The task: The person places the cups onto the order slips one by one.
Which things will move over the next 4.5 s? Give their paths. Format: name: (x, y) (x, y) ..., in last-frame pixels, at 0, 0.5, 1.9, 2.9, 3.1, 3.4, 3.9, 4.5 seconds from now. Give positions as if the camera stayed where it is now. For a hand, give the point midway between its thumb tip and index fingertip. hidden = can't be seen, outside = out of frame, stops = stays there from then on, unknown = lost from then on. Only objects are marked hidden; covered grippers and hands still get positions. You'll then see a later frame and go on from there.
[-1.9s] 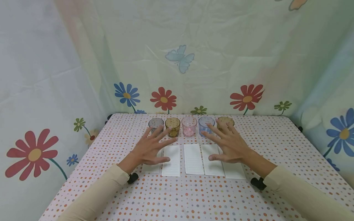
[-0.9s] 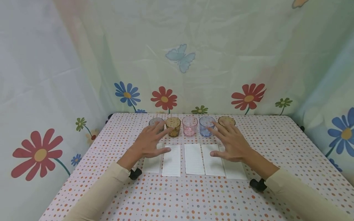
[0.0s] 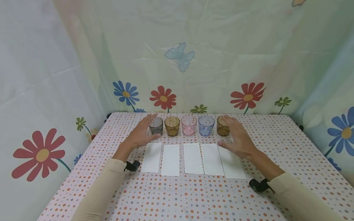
right hand: (226, 130) (224, 128) (203, 121) (188, 124) (186, 124) (185, 125) (185, 125) (185, 128)

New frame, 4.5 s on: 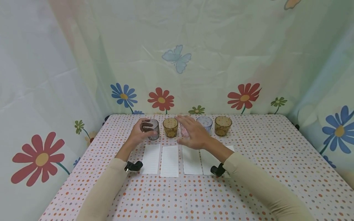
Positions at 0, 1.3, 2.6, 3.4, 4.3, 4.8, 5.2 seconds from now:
gray glass cup: (151, 130) (151, 142) (148, 148) stops
left hand: (161, 126) (161, 141) (159, 147) stops
right hand: (183, 129) (176, 135) (177, 134) (177, 126) (178, 121) stops

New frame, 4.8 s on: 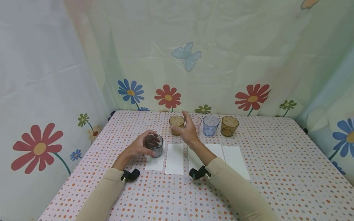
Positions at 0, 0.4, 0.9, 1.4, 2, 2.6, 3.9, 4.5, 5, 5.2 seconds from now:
right hand: (185, 118) (183, 117) (181, 116) (179, 116) (179, 117) (178, 118) (180, 122) (180, 123) (179, 126) (180, 127)

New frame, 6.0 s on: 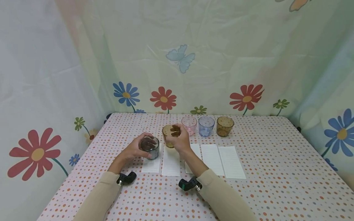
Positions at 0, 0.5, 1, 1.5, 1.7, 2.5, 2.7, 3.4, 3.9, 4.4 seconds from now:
amber glass cup: (171, 136) (170, 140) (170, 144) (169, 148) stops
right hand: (177, 133) (176, 137) (176, 142) (175, 145) (175, 146) (175, 148) (176, 149) stops

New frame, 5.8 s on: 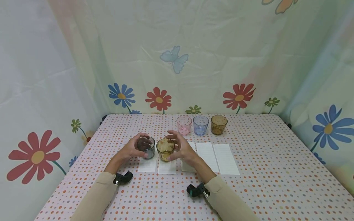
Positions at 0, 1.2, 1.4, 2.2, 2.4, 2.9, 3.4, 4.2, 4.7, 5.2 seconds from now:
right hand: (175, 145) (179, 133) (182, 130) (186, 126) (187, 125) (189, 124) (190, 122) stops

